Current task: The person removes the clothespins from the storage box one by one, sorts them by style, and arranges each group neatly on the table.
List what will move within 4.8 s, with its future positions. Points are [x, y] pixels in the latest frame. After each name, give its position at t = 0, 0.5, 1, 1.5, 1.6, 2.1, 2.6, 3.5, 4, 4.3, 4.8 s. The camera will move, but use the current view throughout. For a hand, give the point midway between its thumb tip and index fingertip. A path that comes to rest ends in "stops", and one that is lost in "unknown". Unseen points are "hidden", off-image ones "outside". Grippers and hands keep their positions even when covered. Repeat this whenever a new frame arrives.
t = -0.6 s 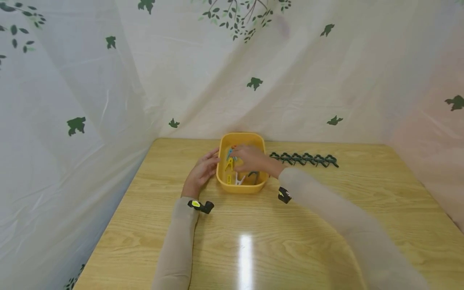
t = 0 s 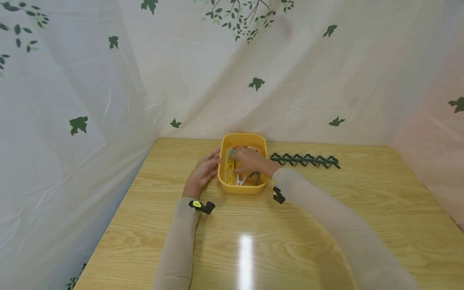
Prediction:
yellow clothespin: [231, 164] [232, 166] [231, 168] [232, 169] [232, 169] [231, 169] [232, 166] [251, 157] [271, 160] [282, 163] [286, 169]
right hand: [232, 165] [232, 167] [233, 168] [233, 171] [233, 171] [233, 171] [233, 167] [252, 160] [271, 161] [282, 164] [286, 170]

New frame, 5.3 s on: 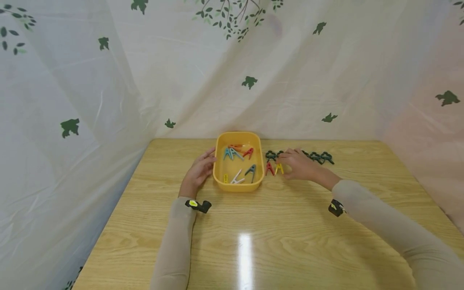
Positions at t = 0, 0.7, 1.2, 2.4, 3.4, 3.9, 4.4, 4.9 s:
right hand: [280, 171] [278, 170] [276, 171] [261, 151] [247, 153] stops

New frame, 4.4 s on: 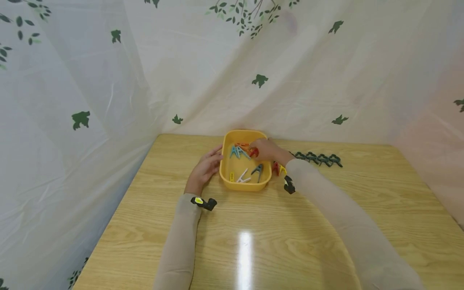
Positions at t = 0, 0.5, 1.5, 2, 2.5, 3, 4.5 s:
red clothespin: [254, 152] [254, 152] [255, 148] [260, 145] [277, 149] [294, 157] [293, 168]
right hand: [253, 154] [252, 154] [252, 149] [259, 146] [276, 149] [292, 157] [290, 169]

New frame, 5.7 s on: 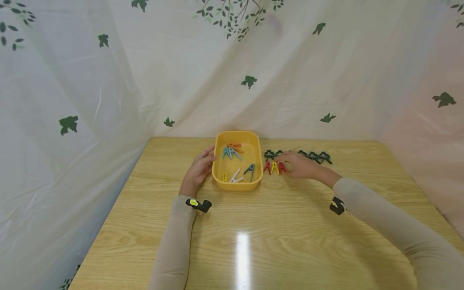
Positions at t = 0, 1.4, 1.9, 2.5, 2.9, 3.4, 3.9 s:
right hand: [279, 167] [232, 167] [223, 176] [222, 176] [224, 168] stops

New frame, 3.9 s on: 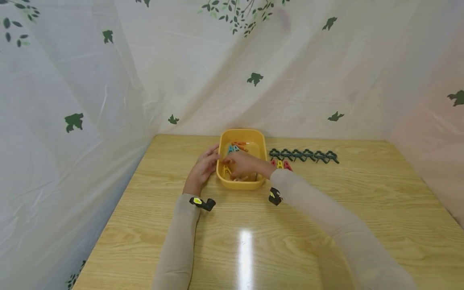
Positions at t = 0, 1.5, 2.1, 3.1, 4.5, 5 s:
yellow clothespin: [227, 170] [230, 167] [233, 154] [277, 149] [299, 164] [298, 166]
right hand: [228, 170] [231, 168] [233, 155] [278, 151] [299, 165] [298, 168]

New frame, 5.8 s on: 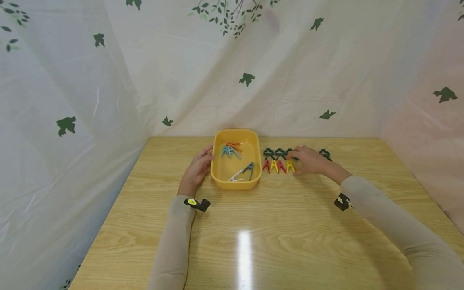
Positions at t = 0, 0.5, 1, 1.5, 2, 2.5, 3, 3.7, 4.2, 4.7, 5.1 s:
right hand: [290, 166] [290, 166] [289, 166] [288, 164] [260, 147] [236, 146] [230, 149] [226, 152] [227, 155] stops

